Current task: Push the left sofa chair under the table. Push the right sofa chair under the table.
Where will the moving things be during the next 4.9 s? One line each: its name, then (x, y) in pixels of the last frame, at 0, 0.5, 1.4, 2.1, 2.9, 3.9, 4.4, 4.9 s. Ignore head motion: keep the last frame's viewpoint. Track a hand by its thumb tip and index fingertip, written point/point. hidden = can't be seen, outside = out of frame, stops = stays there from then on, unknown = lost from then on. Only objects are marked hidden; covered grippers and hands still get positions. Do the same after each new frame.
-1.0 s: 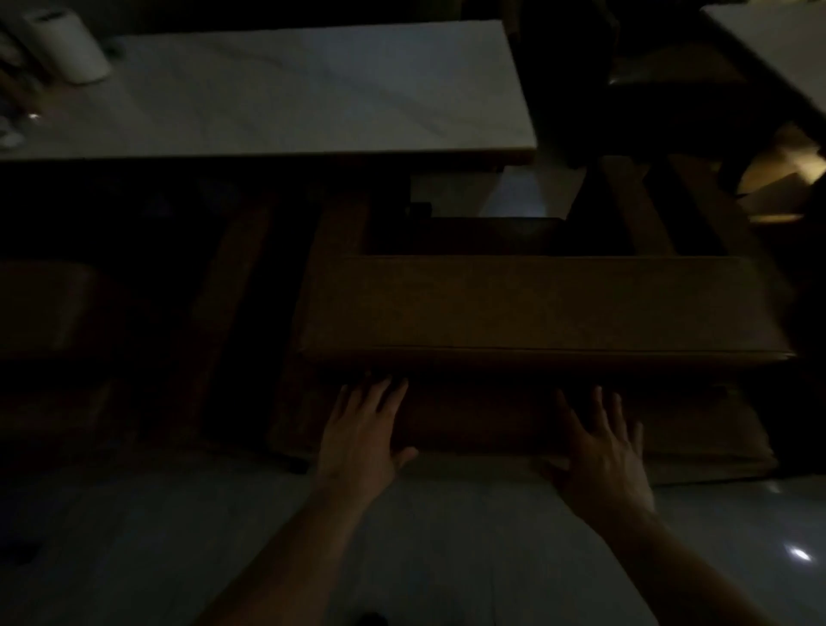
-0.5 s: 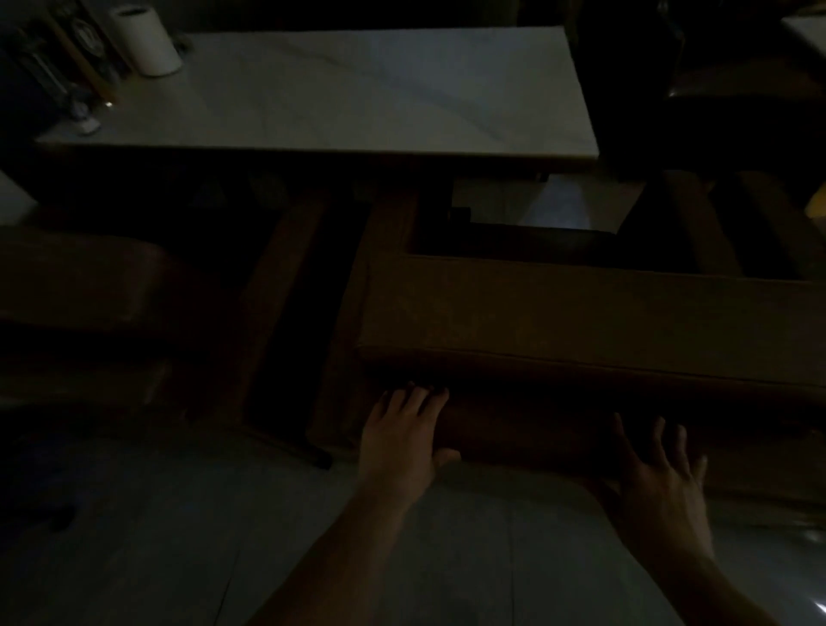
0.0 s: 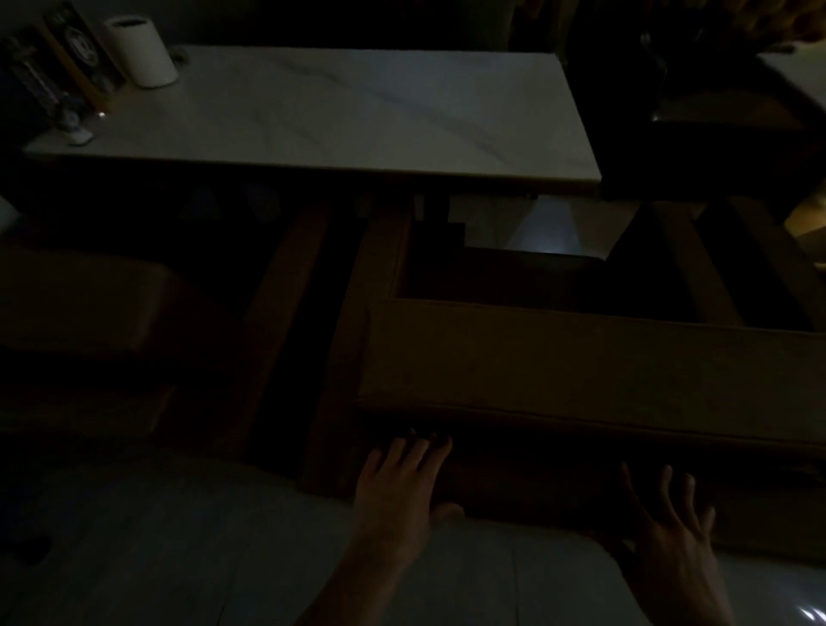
brown leather sofa chair: (600, 381) (593, 349) (581, 350) (533, 352) stops
brown leather sofa chair: (778, 258) (778, 258) (778, 258) (778, 258) (778, 258) outside outside outside
left hand: (464, 502)/(449, 434) (465, 473)/(445, 410) (482, 491)/(453, 416) outside/(774, 509) outside outside outside outside
right hand: (587, 520)/(630, 454) (588, 499)/(615, 438) (604, 507)/(615, 441) outside outside outside outside outside

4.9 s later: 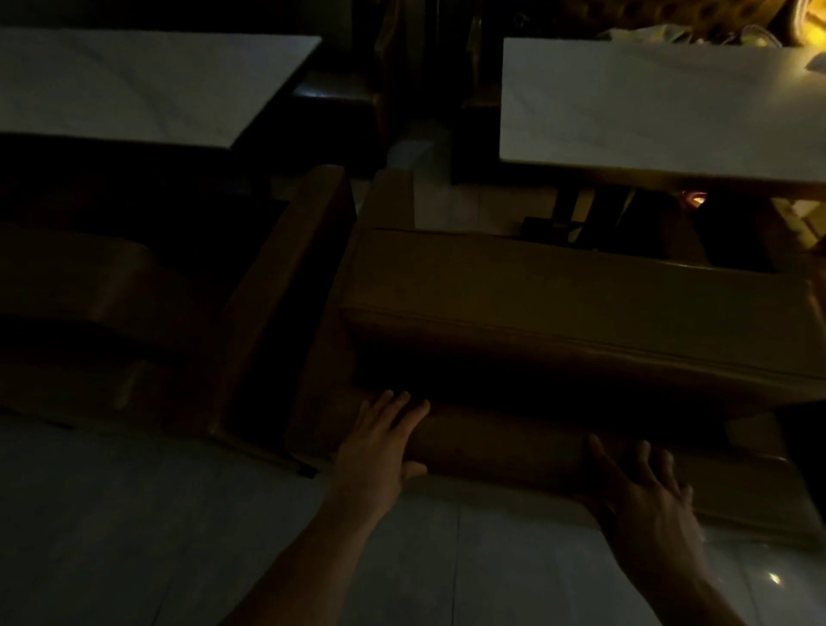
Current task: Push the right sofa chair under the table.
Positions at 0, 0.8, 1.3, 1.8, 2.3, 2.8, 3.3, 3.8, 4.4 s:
brown leather sofa chair: (574, 323) (561, 320) outside stops
left hand: (426, 458)/(426, 395) (436, 466)/(425, 391) (525, 528)/(497, 412) outside outside outside outside outside outside
right hand: (576, 489)/(593, 429) (568, 497)/(597, 430) (723, 600)/(761, 490) outside outside outside outside outside outside

